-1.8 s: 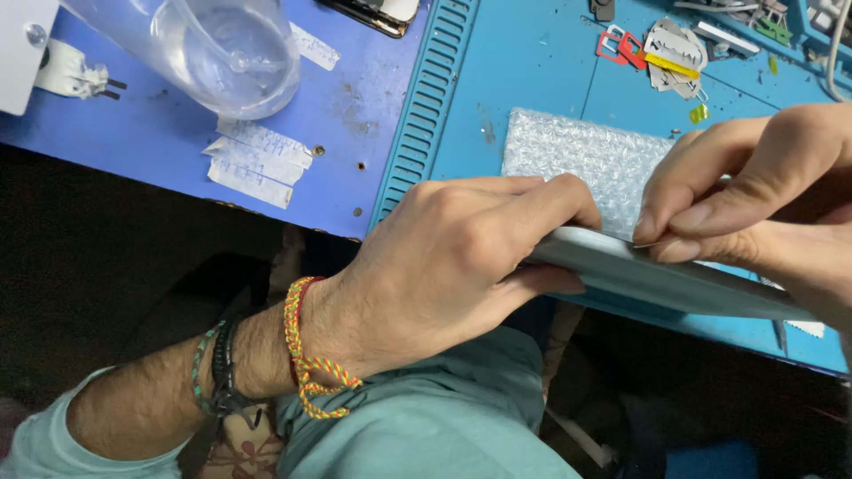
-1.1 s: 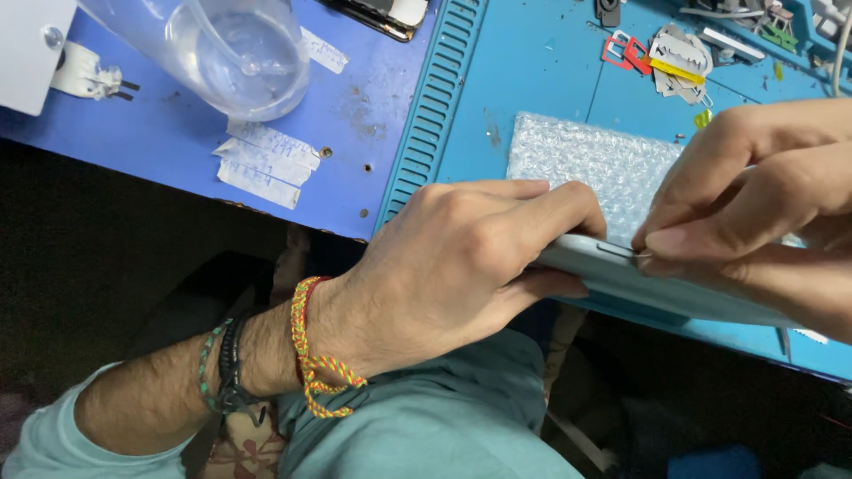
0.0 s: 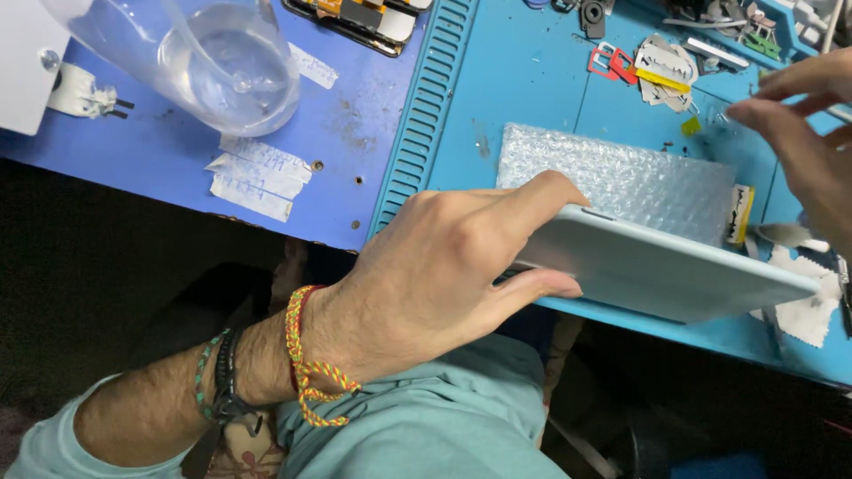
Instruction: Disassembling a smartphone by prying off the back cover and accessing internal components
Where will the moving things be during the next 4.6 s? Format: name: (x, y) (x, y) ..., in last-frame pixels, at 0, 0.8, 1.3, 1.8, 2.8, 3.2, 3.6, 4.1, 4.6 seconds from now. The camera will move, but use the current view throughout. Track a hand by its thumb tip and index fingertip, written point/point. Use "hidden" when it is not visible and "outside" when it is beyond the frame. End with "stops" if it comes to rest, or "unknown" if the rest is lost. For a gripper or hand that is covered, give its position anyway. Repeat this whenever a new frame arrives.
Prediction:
light blue smartphone: (655, 266) (628, 260) (645, 257) (686, 308) (684, 328) (691, 334) (686, 330) stops
SIM tray: (598, 214) (587, 185) (627, 132) (643, 137) hidden hidden (577, 199) stops
red and white SIM card: hidden hidden hidden (537, 184) (537, 184) (588, 174) (636, 165) (592, 197) (580, 187)
left hand: (572, 295)/(566, 216) (570, 290)/(573, 154) (578, 294)/(569, 142) (549, 279)/(560, 281) (557, 268)/(552, 297) (554, 281)/(558, 304) (555, 268)/(549, 301) (557, 264)/(554, 298) (554, 264)/(556, 294)
right hand: (739, 101)/(761, 86) (619, 174)/(615, 174) (681, 76)/(658, 79) (695, 96)/(678, 92) (592, 205)/(594, 186) (552, 177)/(554, 177) (644, 145)/(640, 169) (594, 192)/(599, 196) (580, 212)/(578, 178)

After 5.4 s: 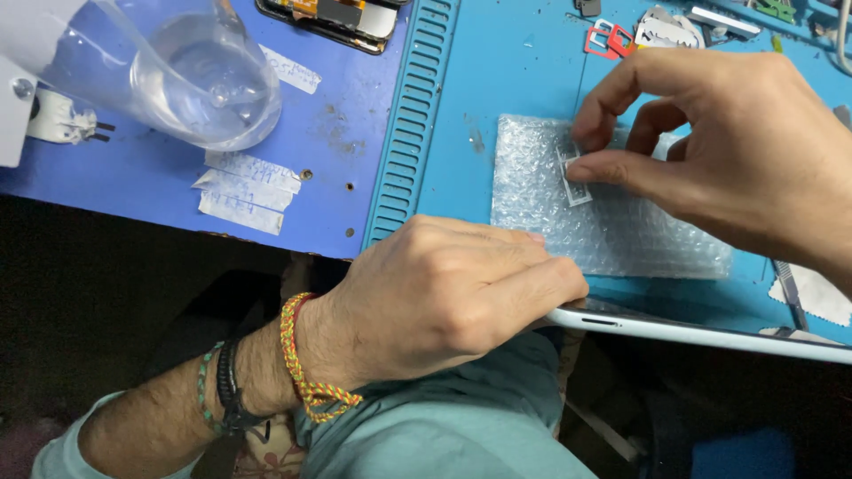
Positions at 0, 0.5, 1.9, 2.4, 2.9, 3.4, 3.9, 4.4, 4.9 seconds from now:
light blue smartphone: (696, 329) (702, 334) (699, 339) (696, 313) (668, 265) (818, 186) (624, 211) (673, 202) (680, 247)
SIM tray: (574, 176) (575, 137) (531, 89) (526, 72) stops
left hand: (552, 269)/(555, 297) (549, 271)/(556, 303) (555, 275)/(557, 306) (577, 290)/(573, 282) (597, 298)/(585, 155) (789, 327)/outside (582, 258)/(569, 236) (669, 194)/(709, 96) (717, 267)/(651, 212)
right hand: (573, 176)/(595, 148) (568, 141)/(594, 115) (527, 52)/(537, 51) unknown

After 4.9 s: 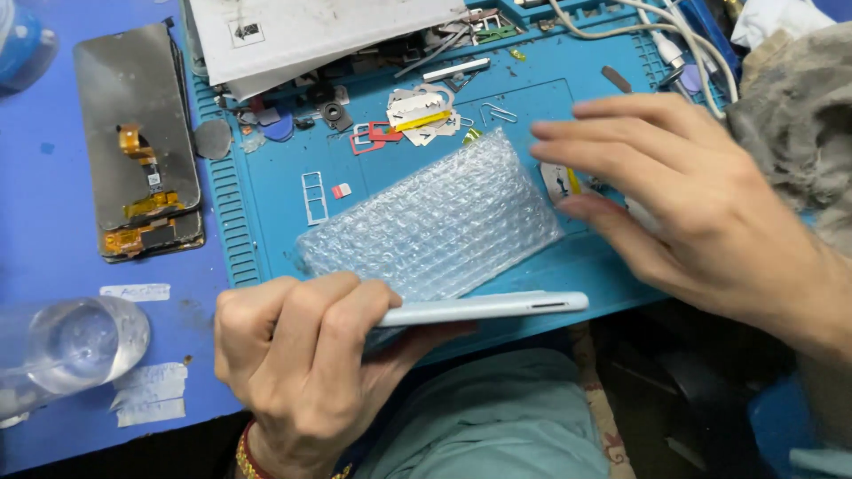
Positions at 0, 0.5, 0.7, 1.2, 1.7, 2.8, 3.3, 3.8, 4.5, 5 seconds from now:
light blue smartphone: (419, 315) (423, 323) (425, 292) (435, 289) (438, 264) (427, 255) (428, 261) (429, 255) (429, 268) (427, 274)
bubble wrap sheet: (433, 226) (444, 270) (448, 258) stops
metal pry spatula: (618, 81) (618, 81) (618, 81) (669, 141) (750, 209) hidden hidden hidden hidden hidden
left hand: (458, 316)/(385, 299) (437, 335)/(396, 287) (441, 314)/(401, 244) (472, 306)/(420, 269) (487, 297)/(405, 219) (473, 292)/(404, 216) (471, 286)/(413, 224) (465, 282)/(414, 231) (353, 244)/(411, 249) (364, 247)/(412, 247)
right hand: (563, 206)/(537, 152) (511, 291)/(485, 218) (603, 189)/(595, 140) (675, 136)/(682, 126) (699, 201)/(670, 216) (685, 208)/(628, 205) (718, 235)/(655, 228) (736, 249)/(665, 228) (736, 233)/(675, 232) (743, 260)/(691, 236)

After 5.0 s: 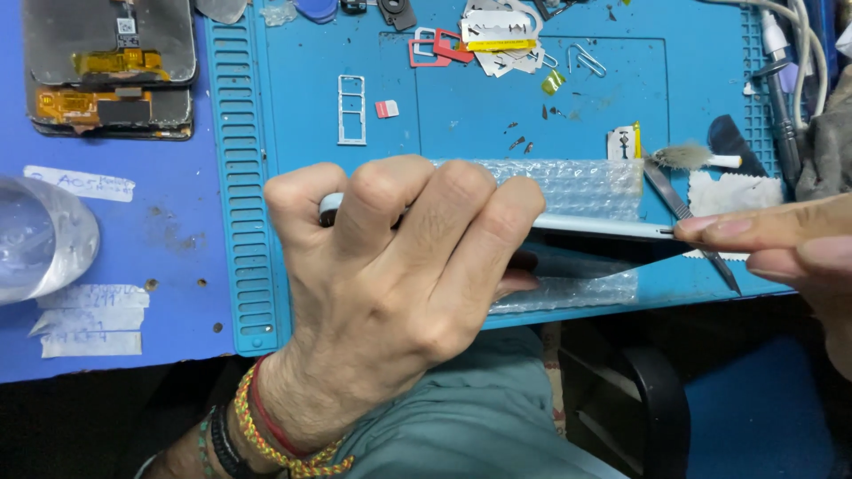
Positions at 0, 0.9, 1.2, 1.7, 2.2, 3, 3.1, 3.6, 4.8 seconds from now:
light blue smartphone: (539, 239) (536, 245) (519, 241) (519, 232) (518, 229) (530, 231) (531, 230) (535, 242) (531, 236)
metal pry spatula: hidden hidden (760, 195) (765, 210) (755, 231) (778, 214) (780, 212) (794, 203) (739, 233)
left hand: (467, 187)/(513, 200) (577, 294)/(514, 191) (577, 287)/(508, 178) (583, 286)/(503, 172) (587, 276)/(503, 176) (571, 261)/(504, 186) (551, 261)/(510, 191) (568, 256)/(508, 193) (581, 277)/(505, 191)
right hand: (824, 284)/(774, 248) (777, 281)/(718, 235) (836, 217)/(768, 186) (827, 223)/(727, 184) (818, 234)/(729, 197) (783, 289)/(743, 235) (794, 295)/(710, 242) (786, 273)/(759, 214) (817, 260)/(715, 225)

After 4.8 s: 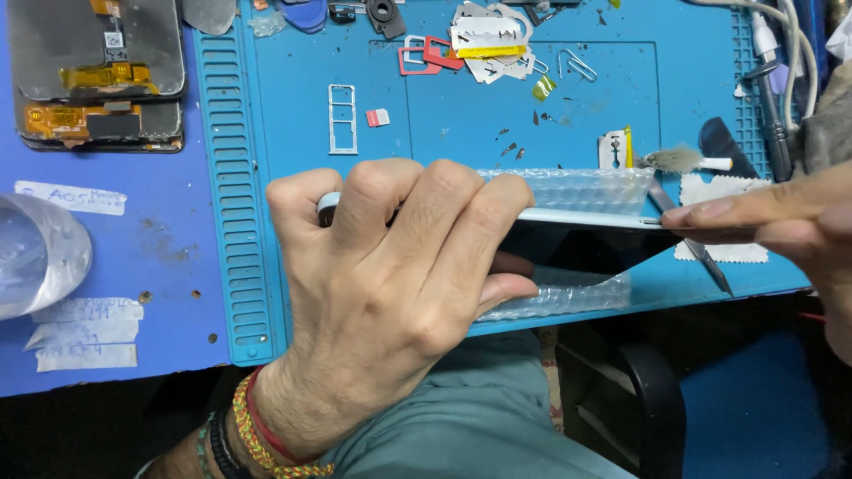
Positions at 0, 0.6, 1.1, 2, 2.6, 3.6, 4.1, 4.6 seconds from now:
metal pry spatula: (732, 228) (758, 218) (775, 212) (745, 224) (723, 233) (708, 267) (724, 277) (697, 269)
left hand: (575, 274)/(499, 191) (568, 260)/(503, 185) (575, 277)/(499, 192) (561, 248)/(502, 189) (548, 247)/(502, 194) (564, 258)/(504, 181) (572, 264)/(504, 180) (565, 281)/(505, 178)
right hand: (808, 254)/(709, 220) (753, 215)/(686, 204) (819, 212)/(721, 193) (803, 301)/(752, 240) (779, 235)/(696, 215) (760, 278)/(680, 207) (761, 273)/(675, 216) (717, 259)/(628, 201)

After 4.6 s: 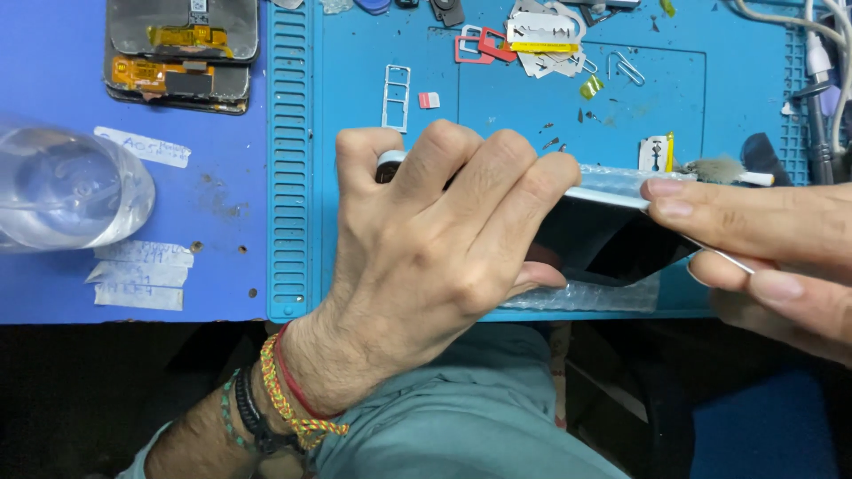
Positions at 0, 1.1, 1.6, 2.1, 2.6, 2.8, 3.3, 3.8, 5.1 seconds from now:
light blue smartphone: (562, 226) (557, 235) (567, 245) (570, 229) (574, 230) (579, 227) (572, 228) (567, 204) (573, 193)
metal pry spatula: (739, 263) (829, 348) (849, 418) outside stops
dark precision screwdriver: (819, 140) (819, 140) (819, 140) (819, 140) (819, 140) (819, 140) (819, 140) hidden (847, 125)
left hand: (594, 278)/(551, 166) (598, 274)/(548, 182) (514, 202)/(546, 217) (562, 225)/(548, 206) (611, 272)/(570, 172) (610, 281)/(549, 194) (609, 274)/(550, 189) (614, 267)/(570, 118) (616, 228)/(554, 133)

